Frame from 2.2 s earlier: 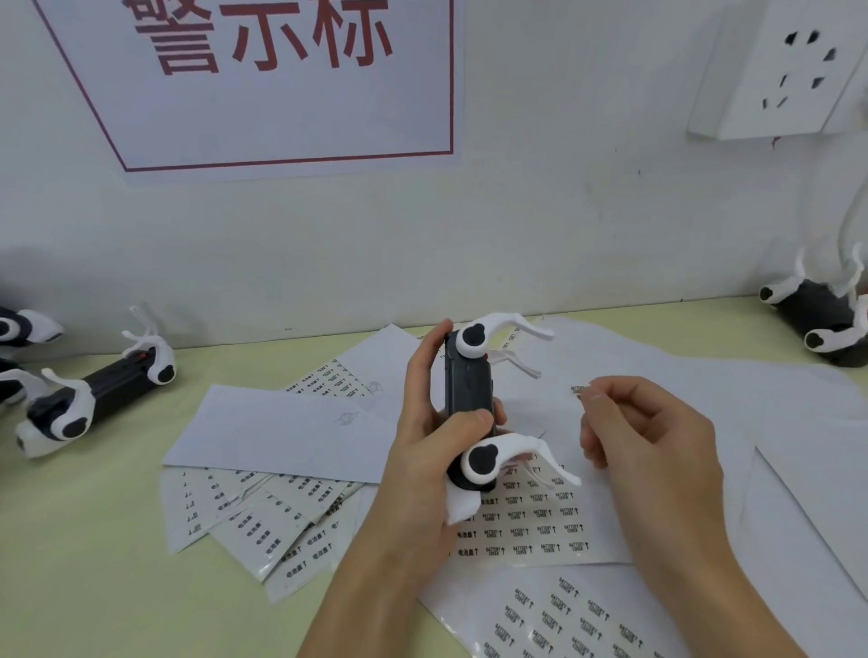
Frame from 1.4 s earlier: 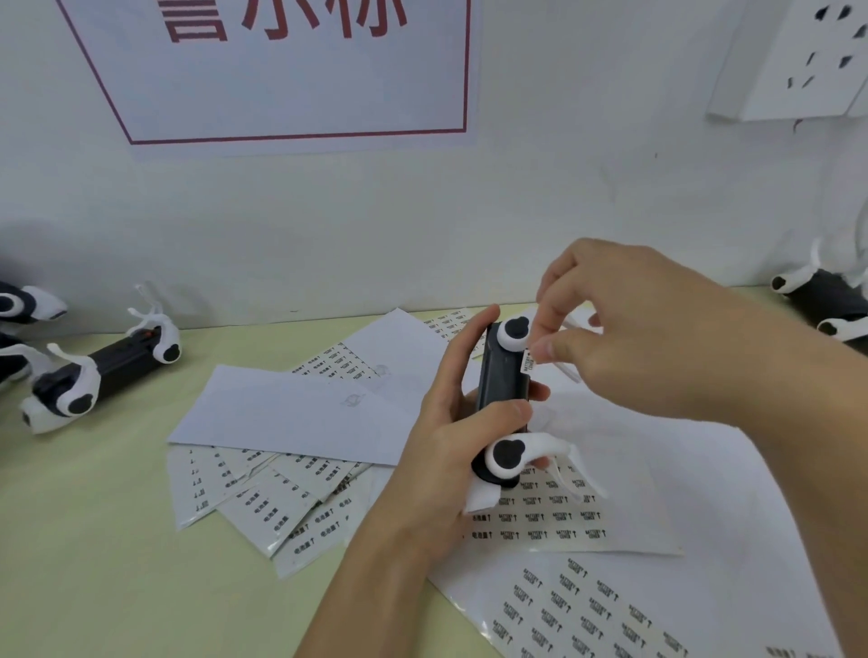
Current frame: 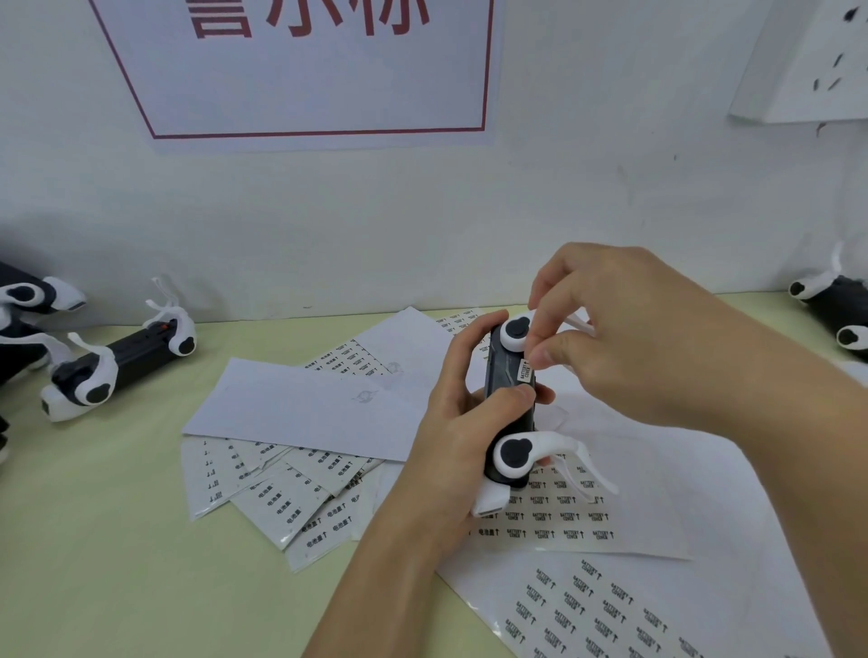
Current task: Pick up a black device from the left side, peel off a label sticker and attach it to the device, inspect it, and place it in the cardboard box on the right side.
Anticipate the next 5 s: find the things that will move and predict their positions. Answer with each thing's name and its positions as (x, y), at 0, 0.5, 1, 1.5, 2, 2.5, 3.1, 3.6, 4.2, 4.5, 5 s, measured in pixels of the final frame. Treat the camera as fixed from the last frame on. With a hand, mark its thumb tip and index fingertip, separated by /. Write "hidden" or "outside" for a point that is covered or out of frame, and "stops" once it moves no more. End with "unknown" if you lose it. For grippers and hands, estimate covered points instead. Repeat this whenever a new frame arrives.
left hand: (536, 398)/(527, 319) (538, 397)/(522, 318) (535, 382)/(517, 316) (532, 391)/(518, 318) (528, 391)/(516, 317) (527, 390)/(517, 318) (530, 389)/(517, 319) (539, 396)/(518, 309) (536, 404)/(523, 311) (535, 376)/(519, 314) (519, 384)/(513, 306)
right hand: (522, 351)/(528, 364) (522, 353)/(523, 368) (521, 355)/(524, 368) (519, 357)/(526, 369) (512, 351)/(521, 361) (510, 350)/(520, 361) (524, 328)/(525, 345) (506, 358)/(488, 329) (547, 370)/(512, 348) (527, 372)/(498, 346) (516, 363)/(497, 344)

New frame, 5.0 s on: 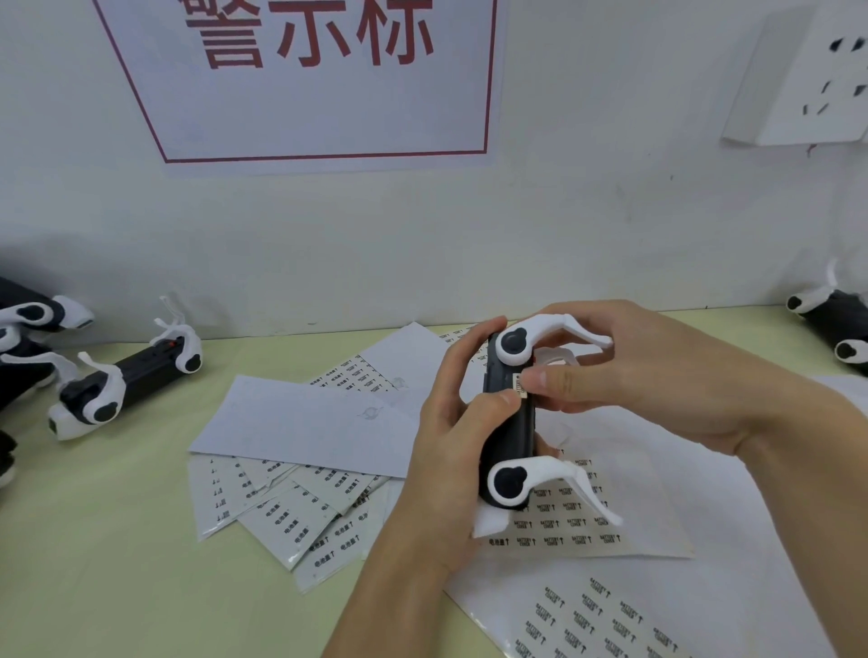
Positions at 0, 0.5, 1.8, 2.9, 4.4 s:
black and white robot dog toy: (509, 418) (509, 418) (504, 313) (481, 322) (511, 311)
small white label sticker: (519, 385) hidden hidden (506, 336) (541, 312)
left hand: (524, 402)/(518, 324) (499, 381)/(524, 324) (489, 354)/(464, 302) (435, 353)/(443, 330) (450, 345)/(437, 305)
right hand: (522, 382)/(503, 362) (515, 386)/(502, 357) (527, 301)/(539, 298) (547, 332)/(523, 278) (578, 299)/(515, 314)

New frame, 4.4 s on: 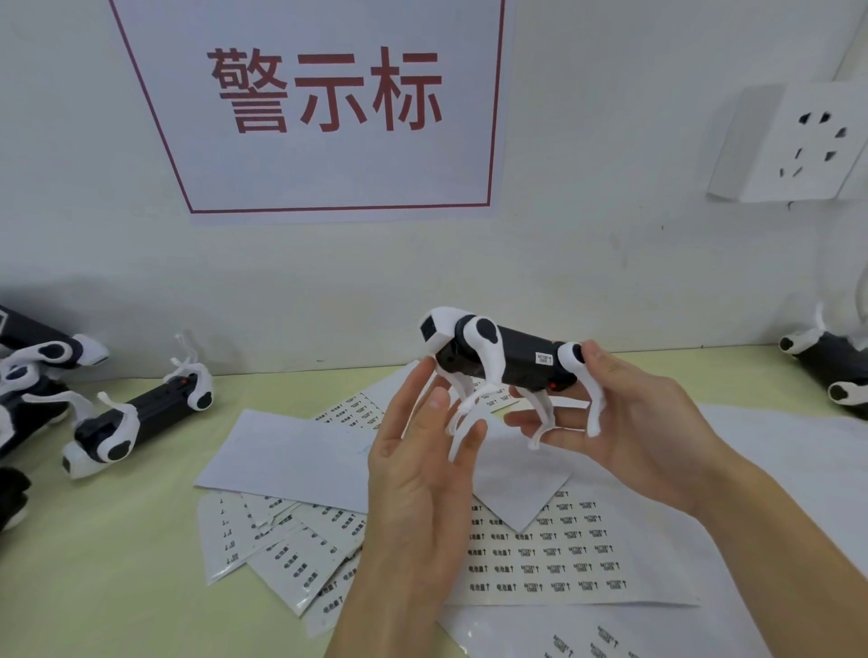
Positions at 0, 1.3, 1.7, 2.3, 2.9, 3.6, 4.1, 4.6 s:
black and white robot dog toy: (515, 357) (533, 393) (739, 405) hidden hidden hidden hidden hidden
small white label sticker: (544, 358) (558, 407) (779, 410) hidden hidden hidden hidden hidden
left hand: (458, 392)/(446, 352) (489, 386)/(476, 363) (528, 435)/(547, 385) unknown
right hand: (578, 346)/(518, 357) (593, 399)/(563, 386) (811, 397)/(769, 411) unknown

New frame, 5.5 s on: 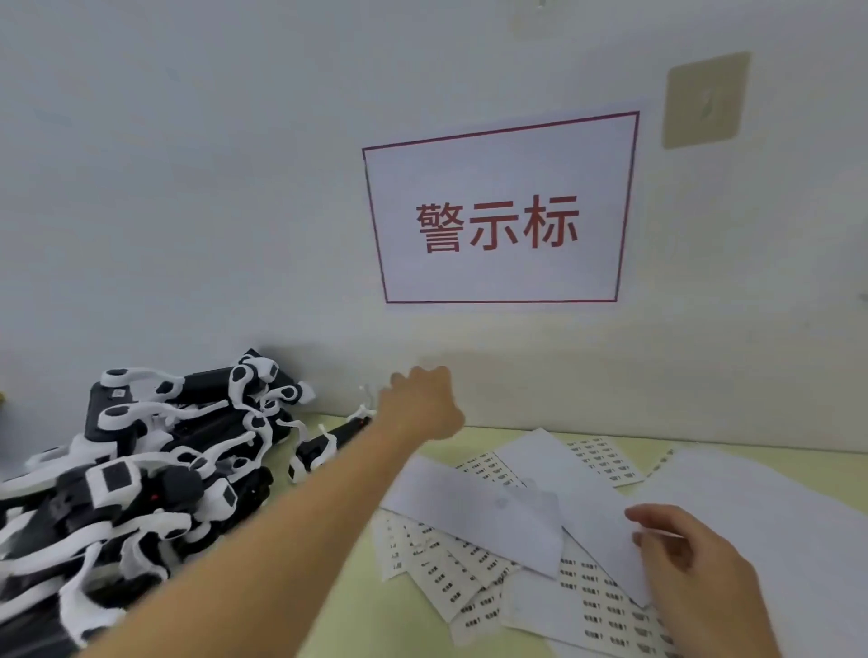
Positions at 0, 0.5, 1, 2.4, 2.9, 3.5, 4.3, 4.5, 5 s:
black and white robot dog toy: (339, 440) (352, 446) (367, 454) (600, 460) (671, 468) (645, 486) (601, 467) (605, 468) (519, 468)
left hand: (444, 409)/(438, 387) (349, 440)/(351, 417) (392, 452)/(409, 399) (607, 451)/(586, 415) (716, 506)/(707, 443) (616, 468)/(582, 427) (577, 471)/(569, 451) (585, 475)/(570, 452) (530, 513)/(502, 463)
right hand: (641, 532)/(617, 519) (638, 532)/(618, 519) (638, 533)/(615, 522) (614, 500)/(621, 470) (712, 480)/(685, 484) (708, 486)/(672, 491) (700, 482)/(670, 446) (705, 479)/(679, 448) (795, 535)/(764, 486)

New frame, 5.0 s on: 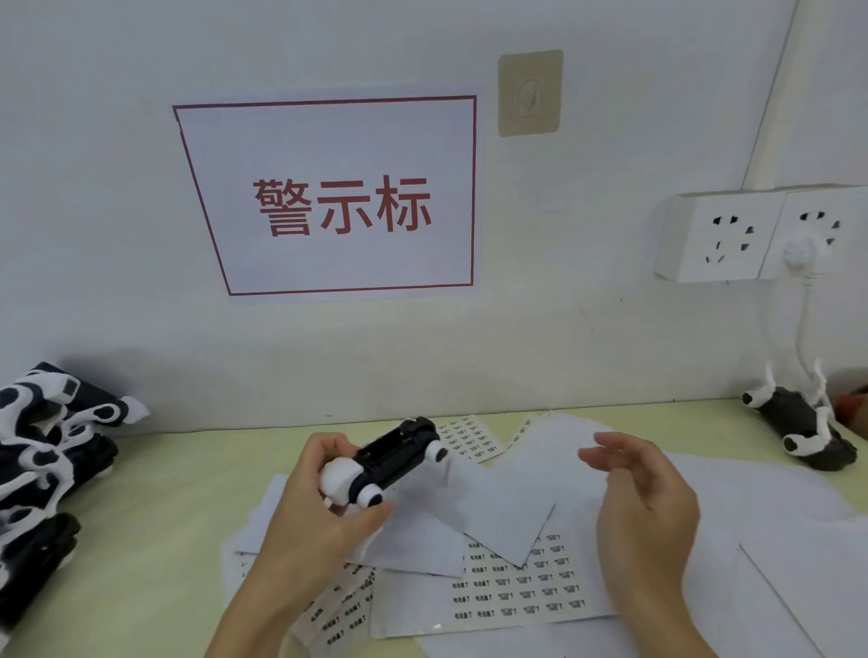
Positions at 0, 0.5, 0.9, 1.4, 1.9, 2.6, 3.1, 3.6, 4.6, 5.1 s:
sheet of label stickers: (499, 586) (499, 586) (562, 573) (554, 562) (563, 543) (556, 524) (558, 524) (553, 526) stops
left hand: (393, 506)/(363, 459) (431, 434)/(431, 400) (560, 538)/(553, 495) (508, 507)/(529, 466) (539, 498)/(537, 489) (556, 511)/(548, 512) (561, 507)/(556, 499) (551, 499)/(558, 508) (552, 505)/(558, 504) (550, 504)/(552, 501)
right hand: (615, 480)/(591, 443) (606, 492)/(574, 476) (586, 503)/(550, 490) (565, 500)/(551, 456) (556, 509)/(560, 444) (566, 511)/(571, 455) (562, 513)/(563, 457) (555, 512)/(562, 457) stops

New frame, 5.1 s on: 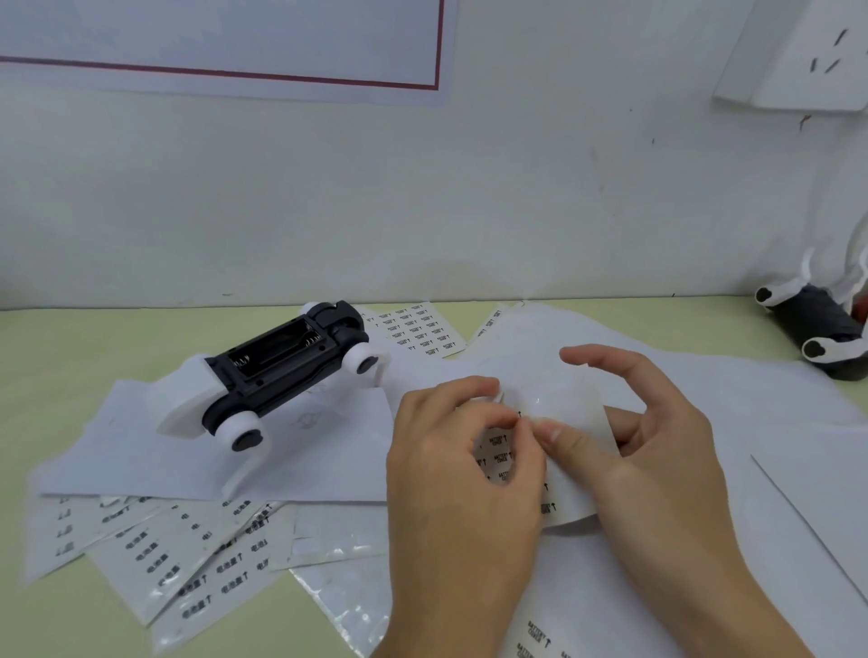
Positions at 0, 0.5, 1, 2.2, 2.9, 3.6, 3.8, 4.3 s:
sheet of label stickers: (532, 459) (532, 458) (531, 462) (533, 462) (534, 463) (540, 474) stops
left hand: (530, 422)/(532, 418) (525, 424)/(531, 416) (530, 423)/(537, 434) (529, 425)/(531, 427) (524, 429)/(531, 412) (539, 438)/(541, 445) (535, 439)/(538, 449) (542, 421)/(538, 423)
right hand: (530, 428)/(556, 356) (531, 425)/(563, 345) (533, 433)/(558, 368) (527, 430)/(576, 353) (537, 426)/(577, 342) (537, 443)/(581, 354) stops

